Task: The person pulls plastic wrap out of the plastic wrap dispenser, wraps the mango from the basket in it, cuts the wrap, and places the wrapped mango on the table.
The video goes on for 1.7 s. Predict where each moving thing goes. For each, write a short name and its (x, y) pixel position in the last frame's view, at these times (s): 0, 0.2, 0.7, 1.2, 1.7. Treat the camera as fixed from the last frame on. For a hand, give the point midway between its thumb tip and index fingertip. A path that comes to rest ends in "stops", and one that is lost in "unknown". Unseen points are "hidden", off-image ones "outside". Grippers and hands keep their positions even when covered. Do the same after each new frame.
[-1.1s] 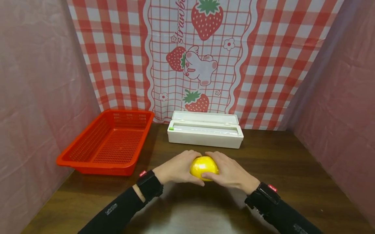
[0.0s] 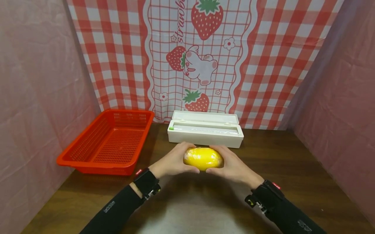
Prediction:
left hand: (201, 158) (202, 160) (202, 165) stops

